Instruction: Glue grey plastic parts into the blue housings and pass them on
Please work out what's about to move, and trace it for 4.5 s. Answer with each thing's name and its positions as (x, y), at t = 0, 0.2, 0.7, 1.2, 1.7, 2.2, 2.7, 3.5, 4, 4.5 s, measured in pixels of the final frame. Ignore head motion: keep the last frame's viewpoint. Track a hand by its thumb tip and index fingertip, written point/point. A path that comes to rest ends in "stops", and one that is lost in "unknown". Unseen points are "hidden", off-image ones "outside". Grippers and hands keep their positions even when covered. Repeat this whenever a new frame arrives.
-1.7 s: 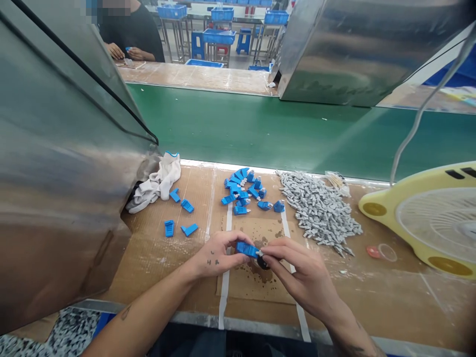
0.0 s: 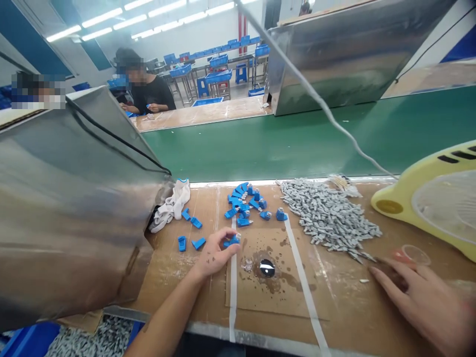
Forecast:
blue plastic housing: (231, 241) (227, 229) (230, 232) (291, 339) (295, 336) (282, 336) (282, 348) (280, 342) (254, 296) (227, 228)
small grey plastic part: (237, 239) (231, 228) (223, 228) (286, 313) (294, 314) (294, 328) (299, 345) (292, 339) (258, 276) (230, 227)
left hand: (237, 242)/(237, 237) (230, 231)/(232, 226) (233, 232)/(229, 214) (302, 345)/(287, 258) (297, 351)/(287, 283) (290, 348)/(281, 345) outside/(285, 347) outside/(274, 352) (251, 276)/(262, 312) (228, 230)/(230, 226)

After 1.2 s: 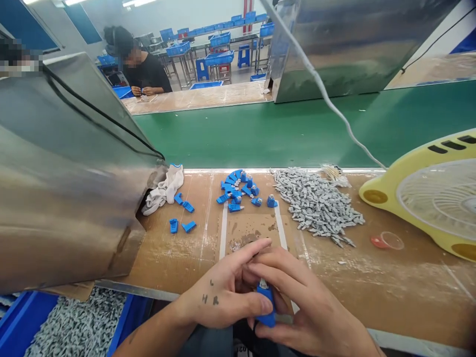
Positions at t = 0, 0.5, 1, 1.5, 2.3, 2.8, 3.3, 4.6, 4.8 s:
blue plastic housing: (266, 305) (270, 303) (259, 305) (258, 314) (257, 310) (236, 271) (217, 212) (223, 200) (223, 200)
blue plastic housing: (174, 226) (174, 226) (174, 226) (174, 226) (174, 226) (174, 226) (174, 226) (188, 213) (220, 212)
small grey plastic part: (263, 285) (271, 285) (271, 298) (273, 312) (268, 307) (242, 254) (220, 212) hidden hidden
left hand: (275, 310)/(270, 238) (269, 316)/(268, 259) (265, 314)/(257, 312) (267, 328)/(262, 314) (263, 324)/(251, 318) (235, 254)/(242, 285) (219, 214)/(221, 210) (199, 216)/(194, 208) (215, 214)/(217, 209)
right hand: (254, 323)/(246, 271) (267, 303)/(259, 280) (275, 305)/(264, 292) (277, 316)/(294, 332) (271, 310)/(287, 331) (315, 262)/(310, 257) (357, 250)/(362, 243) (294, 257)/(290, 253) (288, 254)/(285, 251)

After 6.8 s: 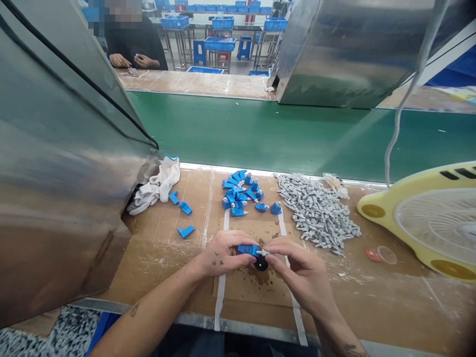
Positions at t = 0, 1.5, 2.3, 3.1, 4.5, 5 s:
blue plastic housing: (248, 250) (215, 212) hidden hidden hidden hidden
blue plastic housing: (186, 231) (186, 231) (186, 231) hidden (218, 280) (235, 269)
small grey plastic part: hidden hidden hidden hidden (296, 257) (298, 284)
pile of blue housings with grey tips: (243, 192) (243, 192) (240, 182) (250, 144) (301, 158) (301, 158)
left hand: (258, 261)/(261, 250) (228, 211)/(226, 207) (233, 176)/(233, 172) (231, 150)/(230, 147) (222, 282)/(221, 263) (246, 271)/(246, 258)
right hand: (267, 257)/(264, 255) (290, 220)/(288, 207) (235, 202)/(236, 181) (261, 157)/(260, 150) (301, 262)/(289, 248) (301, 292)/(290, 271)

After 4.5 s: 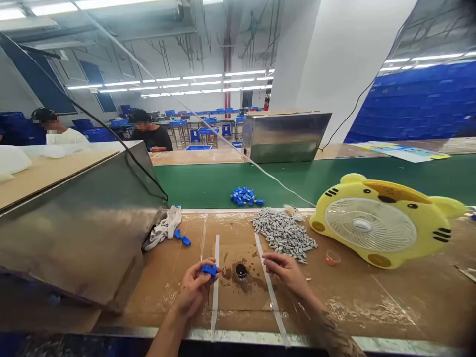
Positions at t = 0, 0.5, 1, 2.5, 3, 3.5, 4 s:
blue plastic housing: (210, 270) (220, 266) (227, 250) (231, 259) (229, 261) (228, 262) (225, 224)
small grey plastic part: (264, 261) (264, 276) (250, 270) (244, 254) (234, 257) (235, 260) (227, 224)
left hand: (213, 274)/(213, 266) (229, 270)/(230, 264) (232, 252)/(233, 250) (229, 255)/(234, 270) (229, 257)/(232, 271) (231, 258)/(231, 273) (227, 229)/(229, 226)
right hand: (264, 260)/(261, 258) (264, 278)/(261, 271) (252, 270)/(250, 271) (246, 254)/(244, 254) (236, 258)/(232, 256) (235, 260)/(232, 264) (290, 252)/(288, 251)

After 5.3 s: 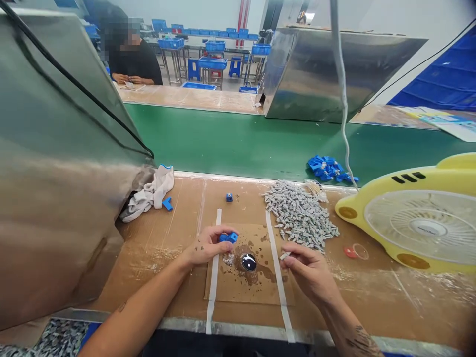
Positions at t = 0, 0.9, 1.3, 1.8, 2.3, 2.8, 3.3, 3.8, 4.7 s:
blue plastic housing: (228, 238) (226, 239) (228, 242) (231, 253) (220, 256) (218, 215) (224, 211) stops
blue plastic housing: (167, 204) (167, 204) (167, 204) (167, 204) (167, 204) (167, 204) (180, 214) (197, 227) (230, 252)
small grey plastic part: (285, 256) (258, 267) (261, 265) (244, 254) (229, 255) (225, 213) (231, 214) stops
small grey plastic part: hidden hidden hidden hidden hidden hidden hidden (280, 261) (257, 266)
left hand: (236, 248)/(239, 237) (229, 230)/(230, 243) (233, 241)/(233, 250) (235, 252)/(235, 258) (222, 241)/(215, 262) (221, 215)/(224, 212) (177, 212)/(185, 205) (196, 217)/(199, 217) (239, 261)/(243, 252)
right hand: (285, 259)/(282, 252) (262, 268)/(257, 269) (263, 267)/(257, 266) (245, 255)/(239, 251) (227, 256)/(222, 256) (288, 229)/(284, 228) (284, 237)/(277, 238) (282, 259)/(278, 251) (261, 268)/(259, 267)

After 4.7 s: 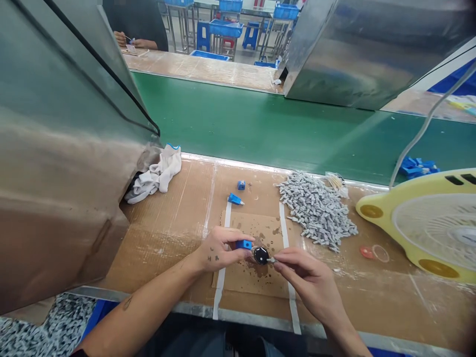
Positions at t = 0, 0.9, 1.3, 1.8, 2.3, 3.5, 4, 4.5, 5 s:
blue plastic housing: (244, 245) (250, 251) (249, 254) (249, 268) (252, 261) (327, 333) (329, 353) (290, 300) (315, 311)
small grey plastic part: (271, 260) (274, 257) (262, 255) (259, 266) (260, 257) (319, 317) (318, 332) (300, 290) (312, 297)
left hand: (252, 254)/(256, 244) (254, 259)/(261, 250) (255, 264)/(260, 253) (255, 279)/(257, 266) (257, 267)/(254, 254) (317, 333)/(298, 309) (321, 351)/(291, 329) (284, 267)/(284, 309) (309, 293)/(288, 303)
right hand: (276, 263)/(272, 262) (280, 261)/(279, 260) (265, 260)/(261, 257) (260, 267)/(260, 273) (266, 259)/(259, 254) (342, 331)/(323, 323) (339, 345)/(323, 338) (319, 305)/(305, 295) (321, 303)/(330, 317)

